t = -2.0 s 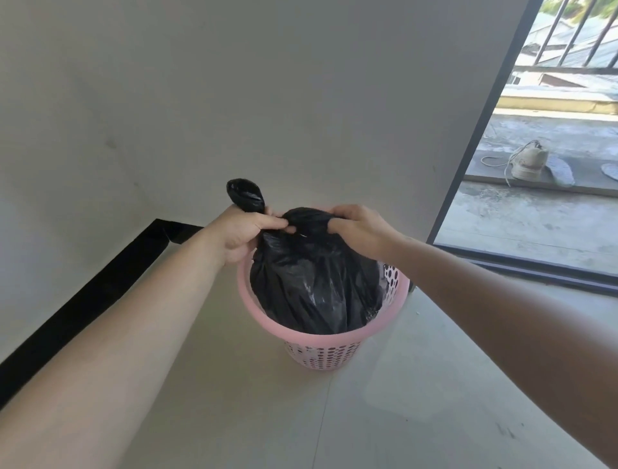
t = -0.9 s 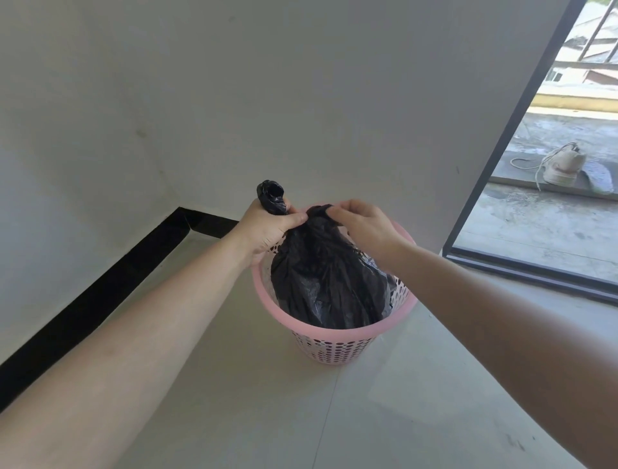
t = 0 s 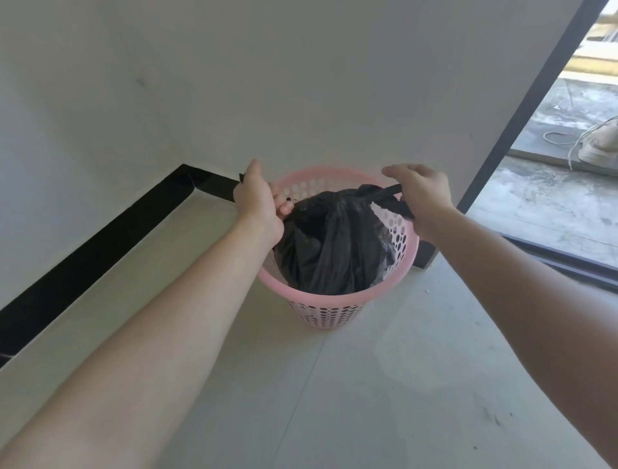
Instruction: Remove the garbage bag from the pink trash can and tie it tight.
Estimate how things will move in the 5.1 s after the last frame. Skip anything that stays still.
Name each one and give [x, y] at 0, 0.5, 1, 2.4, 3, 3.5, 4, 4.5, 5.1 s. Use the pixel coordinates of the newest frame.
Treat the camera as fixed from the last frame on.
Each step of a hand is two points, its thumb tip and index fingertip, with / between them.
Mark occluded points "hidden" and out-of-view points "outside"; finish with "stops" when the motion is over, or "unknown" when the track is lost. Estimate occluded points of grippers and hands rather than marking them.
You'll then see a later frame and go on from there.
filled black garbage bag: [333, 240] [333, 239] [333, 246] [334, 247] [333, 249] [329, 246] [340, 251] [332, 257] [335, 262]
left hand: [255, 164]/[265, 179] [261, 157]/[259, 176] [273, 143]/[281, 168] [307, 186]/[312, 199] [315, 190]/[304, 196] [285, 171]/[295, 184] [309, 202]/[319, 198] [308, 192]/[315, 198] [323, 197]/[336, 213]
right hand: [388, 176]/[392, 173] [427, 177]/[433, 183] [361, 190]/[367, 155] [361, 195]/[359, 189] [348, 200]/[348, 213] [352, 198]/[351, 207] [355, 193]/[349, 200] [319, 215]/[318, 213] [347, 161]/[334, 205]

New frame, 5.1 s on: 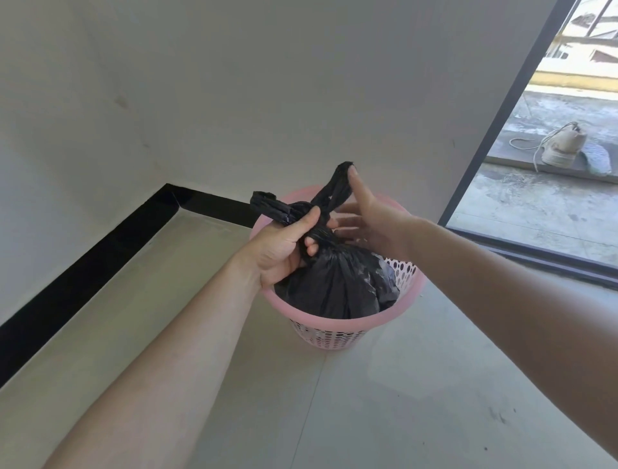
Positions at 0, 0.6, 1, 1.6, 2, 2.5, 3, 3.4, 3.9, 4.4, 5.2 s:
filled black garbage bag: [336, 274] [344, 269] [333, 263] [344, 271] [334, 272] [336, 269] [329, 266] [330, 265] [327, 267] [329, 231] hidden
left hand: [321, 210]/[334, 224] [317, 217]/[330, 217] [317, 215]/[305, 212] [335, 236]/[327, 225] [294, 219]/[288, 222] [314, 215]/[314, 199] [322, 228]/[308, 218] [283, 188]/[295, 211] [286, 199]/[292, 223] [326, 213]/[309, 178] unknown
right hand: [342, 173]/[329, 217] [366, 156]/[362, 161] [351, 180]/[348, 187] [359, 241]/[333, 220] [328, 245]/[320, 216] [329, 248]/[335, 223] [331, 205]/[326, 202] [334, 214]/[335, 213] [352, 222]/[360, 225] [352, 164]/[355, 165] unknown

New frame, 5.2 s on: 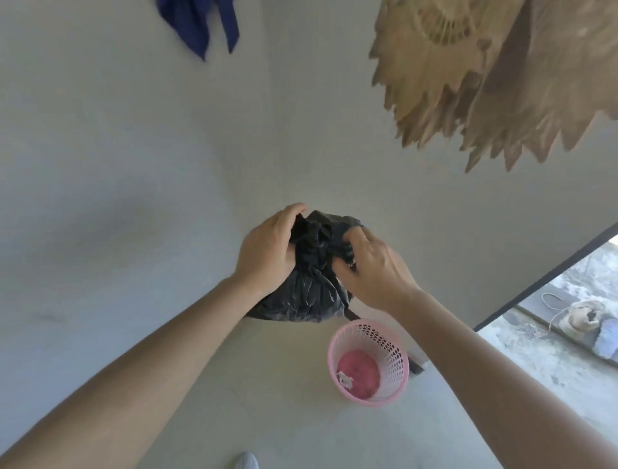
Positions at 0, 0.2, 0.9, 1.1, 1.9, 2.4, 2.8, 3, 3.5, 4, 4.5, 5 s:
filled black garbage bag: [311, 269] [230, 236] hidden hidden hidden hidden hidden hidden hidden hidden hidden hidden
left hand: [289, 240]/[302, 206] [189, 208]/[189, 156] unknown
right hand: [337, 255]/[346, 244] [267, 212]/[283, 202] unknown

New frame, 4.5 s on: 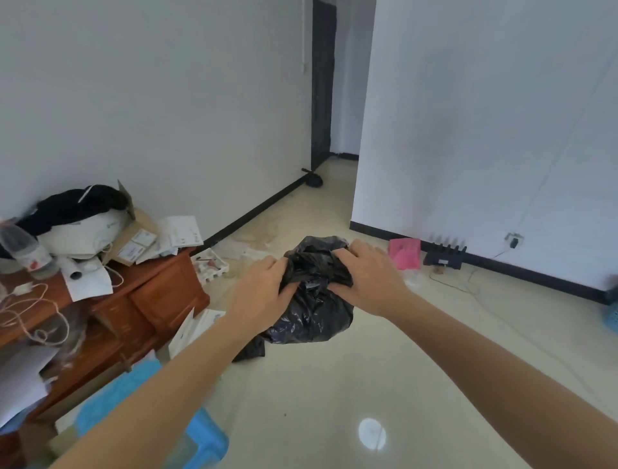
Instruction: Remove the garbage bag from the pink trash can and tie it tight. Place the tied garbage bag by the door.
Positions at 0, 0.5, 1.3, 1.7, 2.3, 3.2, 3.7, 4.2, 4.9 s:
filled black garbage bag: [311, 292] [334, 209] [312, 141] [324, 134] [312, 121] [314, 132] [310, 164] [306, 173] [305, 173]
left hand: [296, 278]/[288, 270] [328, 190]/[324, 176] [308, 135]/[307, 118] [319, 124]/[318, 123] [307, 113]/[306, 112] [310, 126]/[308, 127] [304, 160]/[303, 161] [301, 168]/[300, 169] [301, 133]/[297, 133]
right hand: [328, 284]/[334, 258] [342, 196]/[347, 186] [317, 133]/[320, 130] [327, 123]/[330, 121] [316, 111]/[317, 111] [317, 126]/[318, 127] [312, 162]/[313, 163] [309, 170]/[310, 171] [309, 130]/[309, 130]

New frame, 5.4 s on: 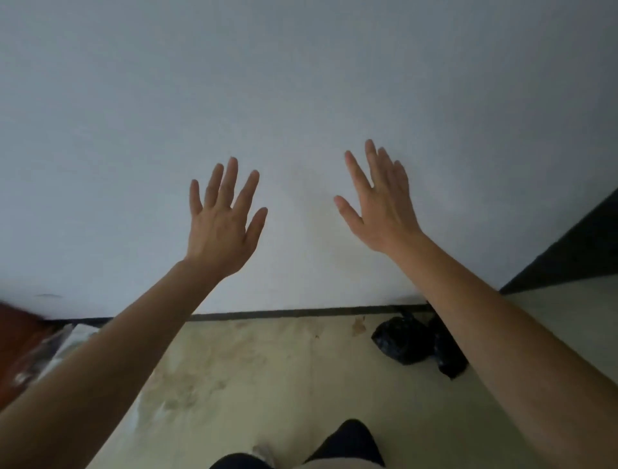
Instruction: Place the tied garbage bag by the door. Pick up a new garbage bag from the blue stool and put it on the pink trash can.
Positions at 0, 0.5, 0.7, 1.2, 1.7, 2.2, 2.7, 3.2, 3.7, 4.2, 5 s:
left hand: [263, 210]/[252, 176] outside outside unknown
right hand: [340, 195]/[352, 154] outside outside outside unknown

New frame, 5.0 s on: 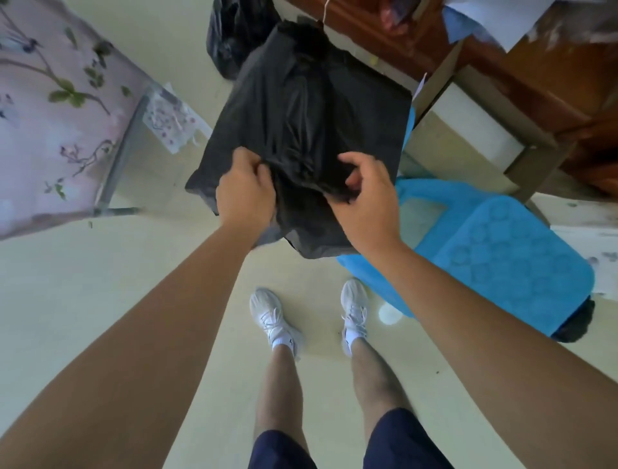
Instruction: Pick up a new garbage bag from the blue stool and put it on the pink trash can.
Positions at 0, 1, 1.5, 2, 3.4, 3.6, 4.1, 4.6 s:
empty black garbage bag: [299, 145] [279, 175] [272, 144] [155, 120] [214, 165] [211, 167] outside hidden
left hand: [256, 164]/[254, 163] [249, 186]/[254, 168] [233, 140]/[237, 123] [91, 145]/[96, 142] [197, 193]/[196, 162] [190, 209]/[179, 174] outside unknown
right hand: [332, 192]/[339, 163] [345, 188]/[349, 141] [318, 159]/[325, 99] [301, 153]/[324, 103] [301, 155]/[318, 97] [301, 139]/[320, 76] outside/[5, 233] unknown

